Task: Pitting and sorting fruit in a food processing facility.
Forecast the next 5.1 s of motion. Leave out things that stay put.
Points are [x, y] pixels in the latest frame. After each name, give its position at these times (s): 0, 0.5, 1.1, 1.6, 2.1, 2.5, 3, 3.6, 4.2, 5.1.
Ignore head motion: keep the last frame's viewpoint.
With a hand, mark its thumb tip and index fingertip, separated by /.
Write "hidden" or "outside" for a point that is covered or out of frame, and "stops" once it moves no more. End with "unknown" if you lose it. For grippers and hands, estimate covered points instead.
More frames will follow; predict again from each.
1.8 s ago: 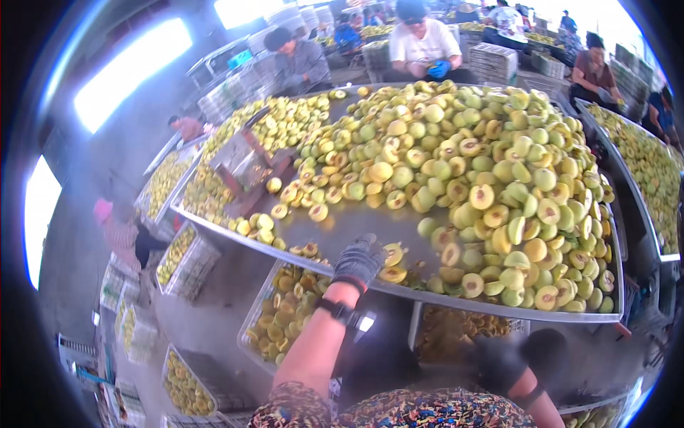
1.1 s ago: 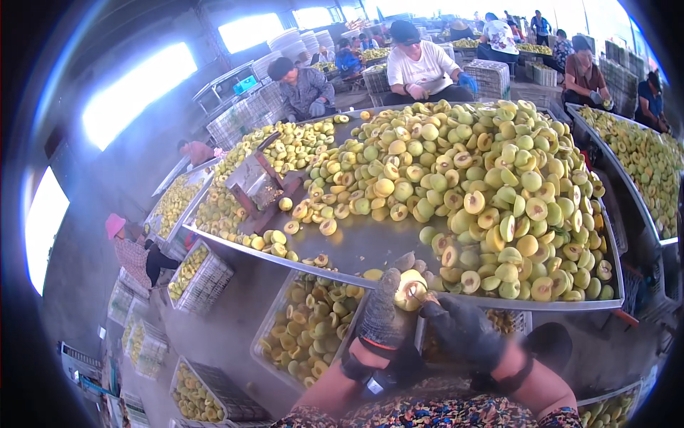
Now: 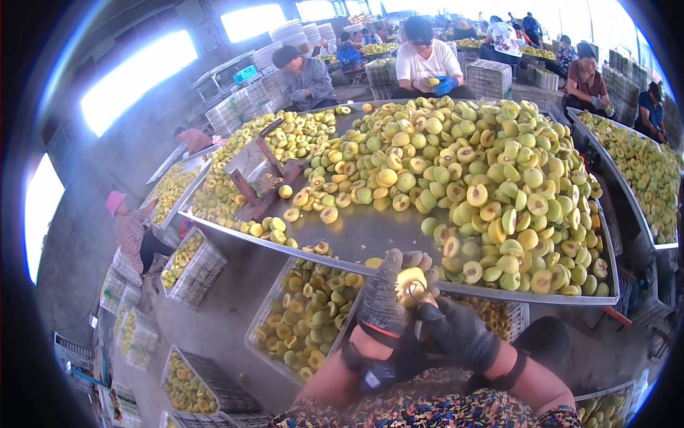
small pitting knife: [423, 297] [427, 303] [422, 301] [436, 299] [423, 308] [441, 330] hidden hidden hidden [417, 305]
yellow peach half: [410, 285] [416, 289] [407, 292] [421, 287] [422, 290] [425, 300] hidden hidden hidden hidden
yellow peach half: hidden hidden hidden hidden hidden hidden hidden hidden [419, 239] [408, 293]
left hand: [394, 257]/[413, 259] [403, 257]/[424, 266] [390, 269]/[418, 271] [421, 273]/[432, 274] [408, 268]/[423, 268] [413, 288]/[431, 285] [274, 326]/[263, 321] [367, 278]/[365, 261] [419, 236]/[423, 233] [408, 275]/[416, 279]
right hand: [425, 333]/[422, 308] [427, 322]/[441, 308] [423, 326]/[431, 309] [428, 324]/[432, 320] [422, 324]/[415, 326] [427, 342]/[422, 339] [501, 345]/[504, 340] [469, 346]/[478, 342] [479, 328]/[482, 313] [427, 328]/[419, 309]

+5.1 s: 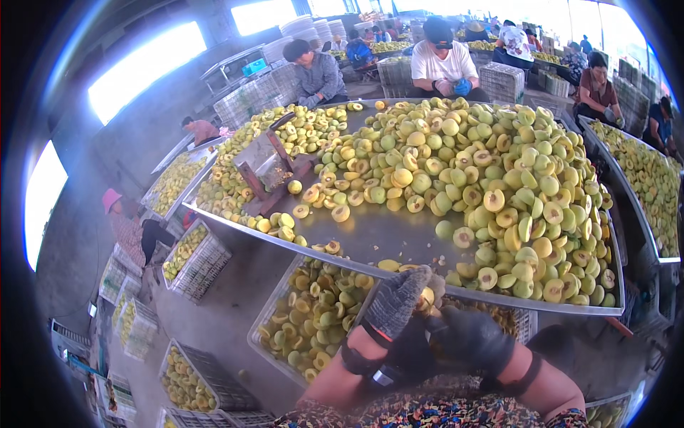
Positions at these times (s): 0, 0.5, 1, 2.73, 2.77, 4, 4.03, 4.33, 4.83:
small pitting knife: [432, 310] [430, 325] hidden [442, 313] [443, 313] hidden hidden hidden [460, 280]
yellow peach half: [425, 299] [429, 301] [342, 297] hidden hidden hidden hidden hidden hidden
green-skinned peach half: [445, 229] [445, 229] [445, 229] [435, 299] [436, 298] hidden hidden hidden hidden
yellow peach half: [463, 236] [463, 236] [463, 236] [463, 236] [463, 236] [463, 236] [463, 236] [457, 248] [444, 273]
left hand: [427, 281]/[434, 285] [427, 280]/[434, 279] [334, 288]/[339, 284] [421, 266]/[442, 278] [428, 269]/[445, 280] [393, 272]/[388, 260] [413, 263]/[408, 249] [462, 254]/[458, 239] [451, 272]/[449, 258]
right hand: [440, 334]/[433, 315] [440, 342]/[430, 343] [469, 342]/[472, 345] [443, 331]/[452, 322] [443, 331]/[449, 328] [474, 349]/[472, 349] [474, 348]/[471, 348] [483, 341]/[480, 340] [461, 290]/[456, 298]

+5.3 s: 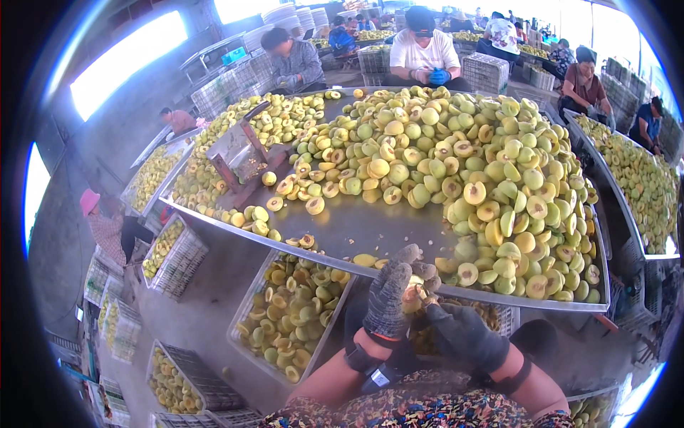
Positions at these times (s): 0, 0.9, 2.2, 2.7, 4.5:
yellow peach half: [414, 291] [417, 305] hidden hidden hidden
yellow-green peach half: hidden hidden hidden [419, 187] [405, 287]
left hand: [404, 270]/[416, 256] [405, 281]/[418, 261] [324, 283]/[319, 273] [415, 209]/[416, 181] [407, 289]/[406, 279]
right hand: [429, 310]/[418, 322] [435, 325]/[421, 326] [450, 331]/[443, 334] [463, 340]/[453, 329] [416, 350]/[411, 318]

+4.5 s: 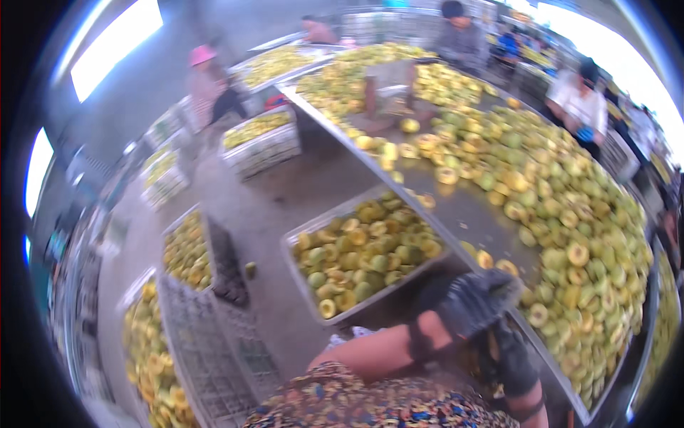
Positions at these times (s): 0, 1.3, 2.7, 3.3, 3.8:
small pitting knife: hidden hidden [492, 322] [510, 312] [501, 323]
green-skinned peach half: hidden hidden [491, 301] [512, 294] [515, 312]
left hand: [513, 296]/[514, 287] [516, 223]/[518, 211] [501, 266]/[508, 288] [530, 281]/[529, 273] [529, 297]/[530, 294]
right hand: [485, 353]/[495, 323] [481, 361]/[481, 354] [472, 358]/[488, 329] [506, 321]/[489, 331] [496, 331]/[477, 340]

